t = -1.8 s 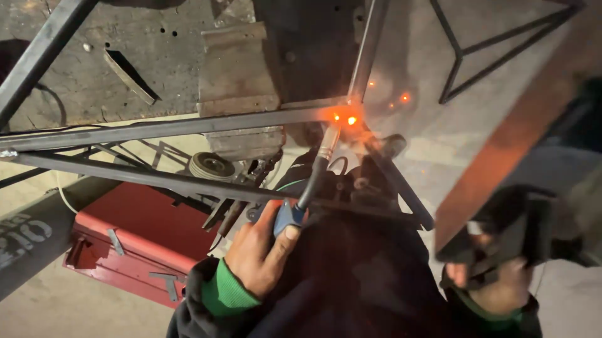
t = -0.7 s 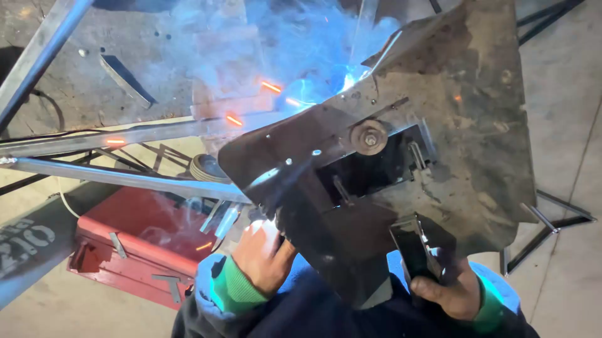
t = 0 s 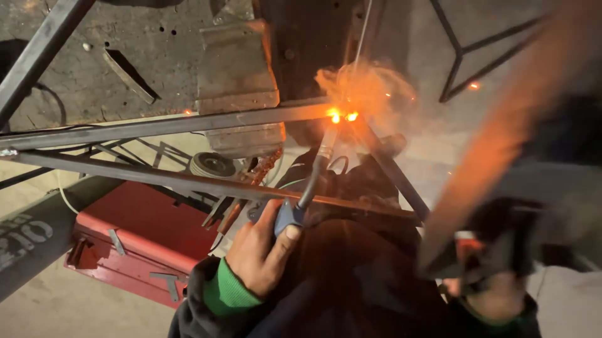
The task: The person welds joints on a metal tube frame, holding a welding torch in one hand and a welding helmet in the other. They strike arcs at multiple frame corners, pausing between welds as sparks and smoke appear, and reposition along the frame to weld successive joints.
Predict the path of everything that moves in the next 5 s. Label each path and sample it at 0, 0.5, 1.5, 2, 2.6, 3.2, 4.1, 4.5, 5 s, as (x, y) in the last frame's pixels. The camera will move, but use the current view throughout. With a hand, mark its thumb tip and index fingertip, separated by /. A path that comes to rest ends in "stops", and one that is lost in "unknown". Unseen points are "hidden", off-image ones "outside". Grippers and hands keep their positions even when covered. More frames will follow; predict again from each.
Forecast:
dark handheld welding shield: (546, 141) (490, 136) (465, 147) (555, 140) (557, 144) (481, 151) (457, 148) (371, 175) (366, 178)
left hand: (296, 228)/(283, 203) (304, 229)/(290, 211) (306, 230)/(292, 209) (307, 231)/(293, 207) (295, 233)/(276, 208) (304, 233)/(281, 208) (301, 227)/(282, 209) (291, 238)/(293, 214) (286, 245)/(283, 241)
right hand: (490, 274)/(459, 254) (473, 259)/(449, 249) (467, 272)/(447, 259) (527, 263)/(500, 228) (514, 269)/(488, 234) (466, 270)/(444, 255) (457, 267)/(434, 263) (410, 280)/(415, 233) (408, 291)/(407, 263)

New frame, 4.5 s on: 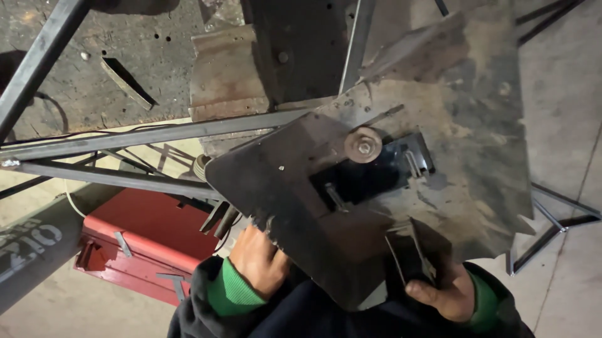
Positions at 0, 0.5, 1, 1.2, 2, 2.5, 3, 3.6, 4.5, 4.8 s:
dark handheld welding shield: (372, 175) (368, 176) (367, 176) (368, 176) (363, 178) (365, 181) (364, 179) (372, 176) (543, 180) (531, 192)
left hand: (291, 241)/(292, 217) (287, 247)/(284, 244) (287, 241)/(290, 224) (291, 249)/(298, 227) (287, 245)/(291, 230) (296, 241)/(302, 214) (289, 238)/(293, 221) (287, 242)/(285, 217) stops
right hand: (413, 280)/(418, 232) (414, 289)/(412, 260) (412, 285)/(406, 249) (413, 285)/(414, 235) (417, 286)/(412, 242) (410, 292)/(405, 253) (448, 267)/(414, 268) (424, 284)/(420, 246) (568, 270)/(513, 244) (563, 275)/(515, 259)

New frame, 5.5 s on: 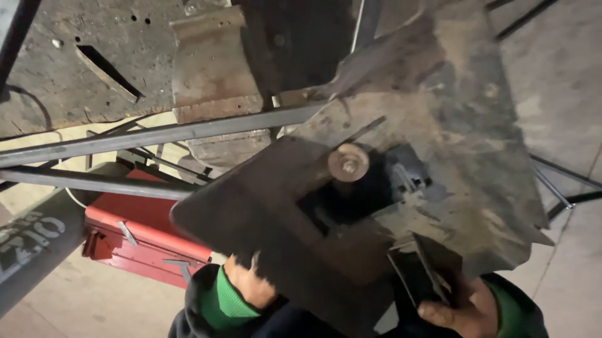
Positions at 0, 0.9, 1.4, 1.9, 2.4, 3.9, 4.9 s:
dark handheld welding shield: (362, 192) (556, 149) (577, 139) outside (570, 95) (529, 92) (345, 142)
welding torch with blue handle: hidden (303, 217) (310, 228) (332, 242) (335, 243) (282, 189) hidden
left hand: (294, 242)/(278, 208) (293, 243)/(277, 212) (298, 256)/(285, 222) (322, 271)/(306, 229) (323, 273)/(312, 228) (275, 216)/(256, 187) (266, 226)/(270, 205)
right hand: (432, 298)/(427, 241) (525, 278)/(509, 243) (578, 263)/(533, 222) outside/(595, 191) (581, 192)/(559, 205) (492, 233)/(487, 198) (406, 250)/(383, 233)

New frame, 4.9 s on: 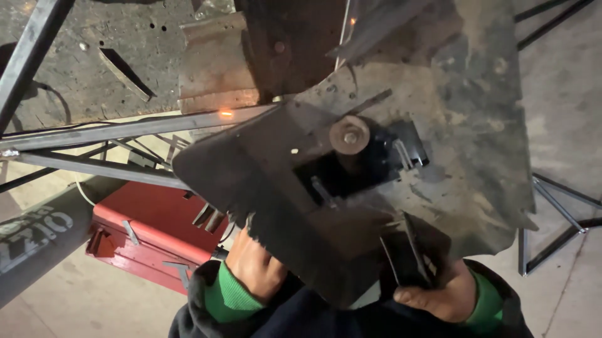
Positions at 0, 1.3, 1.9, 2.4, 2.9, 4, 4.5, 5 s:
dark handheld welding shield: (362, 164) (533, 132) (379, 171) (355, 186) (375, 178) (363, 180) (363, 179) (519, 173)
welding torch with blue handle: hidden (288, 204) hidden hidden hidden hidden hidden (275, 206)
left hand: (286, 246)/(291, 226) (279, 229)/(269, 198) (274, 238)/(266, 216) (277, 228)/(290, 201) (263, 243)/(263, 228) (263, 241)/(266, 217) (258, 255)/(269, 234) (262, 236)/(244, 204)
right hand: (424, 275)/(400, 256) (497, 265)/(492, 252) (415, 282)/(411, 248) (396, 301)/(388, 266) (422, 255)/(420, 254) (405, 294)/(407, 244) (410, 296)/(398, 261) (522, 266)/(494, 238)

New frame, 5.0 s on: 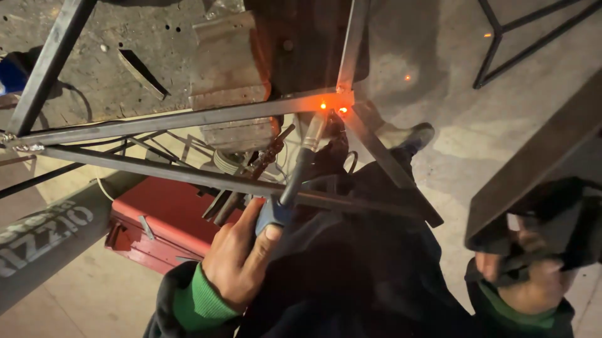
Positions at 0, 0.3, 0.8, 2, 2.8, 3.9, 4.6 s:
dark handheld welding shield: (550, 169) (552, 129) (372, 176) (551, 123) (521, 117) (366, 172) (362, 174)
welding torch with blue handle: (285, 202) (299, 204) hidden (291, 198) (300, 199) hidden hidden
left hand: (272, 232)/(255, 199) (287, 230)/(271, 198) (271, 243)/(283, 216) (279, 226)/(265, 195) (287, 231)/(272, 199) (272, 236)/(276, 228) (266, 246)/(275, 229)
right hand: (550, 270)/(520, 239) (504, 264)/(482, 240) (428, 287)/(429, 259) (529, 253)/(540, 198) (502, 256)/(523, 236) (409, 291)/(409, 269) (408, 293)/(410, 261)

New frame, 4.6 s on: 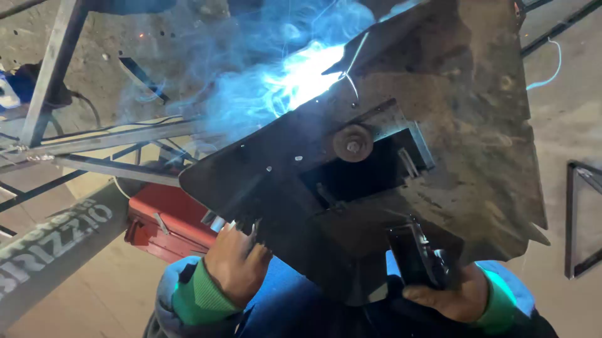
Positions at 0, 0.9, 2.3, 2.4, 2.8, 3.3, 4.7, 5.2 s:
dark handheld welding shield: (365, 172) (365, 171) (551, 98) (543, 99) (505, 122) (575, 111) (595, 144) hidden
welding torch with blue handle: hidden hidden (289, 208) (292, 204) (294, 196) (296, 211) (296, 263) hidden
left hand: (266, 248)/(274, 232) (269, 250)/(275, 228) (276, 234)/(266, 203) (279, 230)/(271, 200) (283, 221)/(273, 190) (280, 239)/(269, 203) (288, 272)/(292, 255) unknown
right hand: (412, 293)/(415, 261) (414, 292)/(418, 256) (537, 247)/(533, 199) (512, 245)/(506, 216) (485, 257)/(476, 235) (542, 253)/(525, 223) outside unknown

